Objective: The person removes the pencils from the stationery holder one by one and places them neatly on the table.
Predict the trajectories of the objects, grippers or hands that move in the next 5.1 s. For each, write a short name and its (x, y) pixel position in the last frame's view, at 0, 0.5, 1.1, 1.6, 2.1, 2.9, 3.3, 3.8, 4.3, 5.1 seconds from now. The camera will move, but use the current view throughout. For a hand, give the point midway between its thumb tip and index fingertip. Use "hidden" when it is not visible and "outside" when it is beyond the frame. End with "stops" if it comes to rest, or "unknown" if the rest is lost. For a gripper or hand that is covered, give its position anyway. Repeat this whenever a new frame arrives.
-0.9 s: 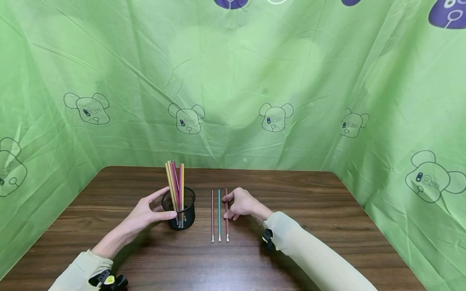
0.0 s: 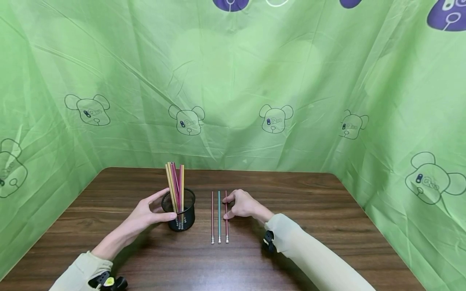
right hand: (222, 213) (221, 210) (218, 205) (209, 203) (201, 200) (189, 190) (184, 190) (180, 188) (177, 190) (176, 190)

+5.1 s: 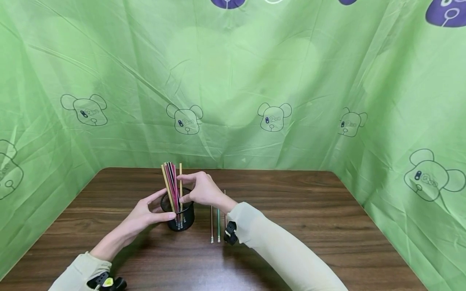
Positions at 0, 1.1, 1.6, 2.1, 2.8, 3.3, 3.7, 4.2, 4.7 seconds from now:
yellow pencil: (181, 192) (184, 184) (189, 179) (192, 176) (198, 178) (212, 186) (222, 193) (231, 201) (234, 209)
right hand: (174, 190) (178, 179) (184, 170) (187, 168) (193, 169) (206, 177) (217, 185) (227, 194) (229, 201)

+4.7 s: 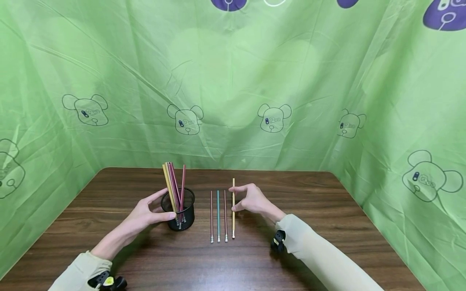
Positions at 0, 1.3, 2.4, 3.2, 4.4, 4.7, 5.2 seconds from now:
right hand: (229, 201) (229, 206) (228, 209) (228, 209) (228, 207) (225, 206) (214, 202)

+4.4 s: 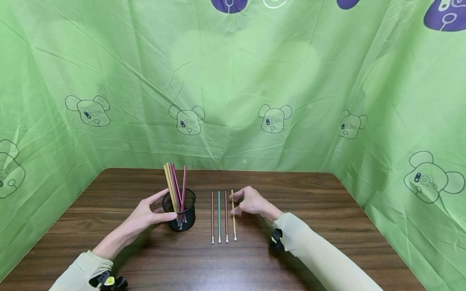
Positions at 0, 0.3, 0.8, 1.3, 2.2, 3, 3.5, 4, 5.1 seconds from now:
pink pencil: (183, 195) (183, 195) (183, 195) (183, 195) (183, 195) (181, 194) (182, 194) (183, 186) (184, 175)
right hand: (229, 208) (226, 206) (215, 202) (202, 199) (182, 190) (176, 188) (174, 192) (176, 184) (177, 170)

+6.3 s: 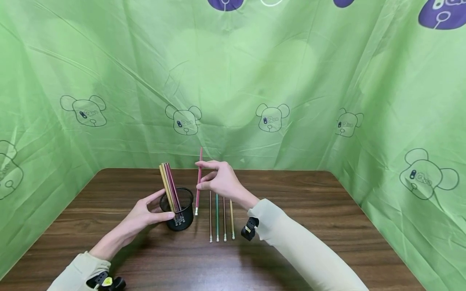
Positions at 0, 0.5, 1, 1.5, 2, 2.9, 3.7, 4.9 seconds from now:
pink pencil: (199, 181) (214, 188) (224, 196) (236, 204) (239, 209) (239, 209) (238, 212) (239, 214)
right hand: (193, 176) (209, 186) (222, 194) (232, 201) (235, 205) (234, 208) stops

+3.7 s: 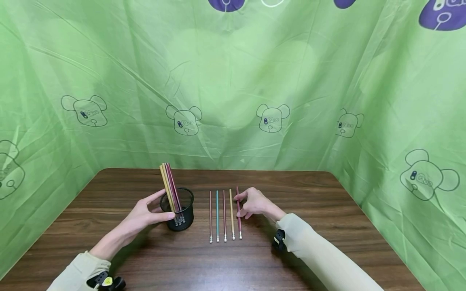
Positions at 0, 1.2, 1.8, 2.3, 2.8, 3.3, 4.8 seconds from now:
pink pencil: (239, 213) (240, 214) (240, 215) (239, 216) (243, 225) stops
right hand: (234, 210) (234, 211) (235, 210) (235, 210) (231, 203) (220, 202) (173, 186)

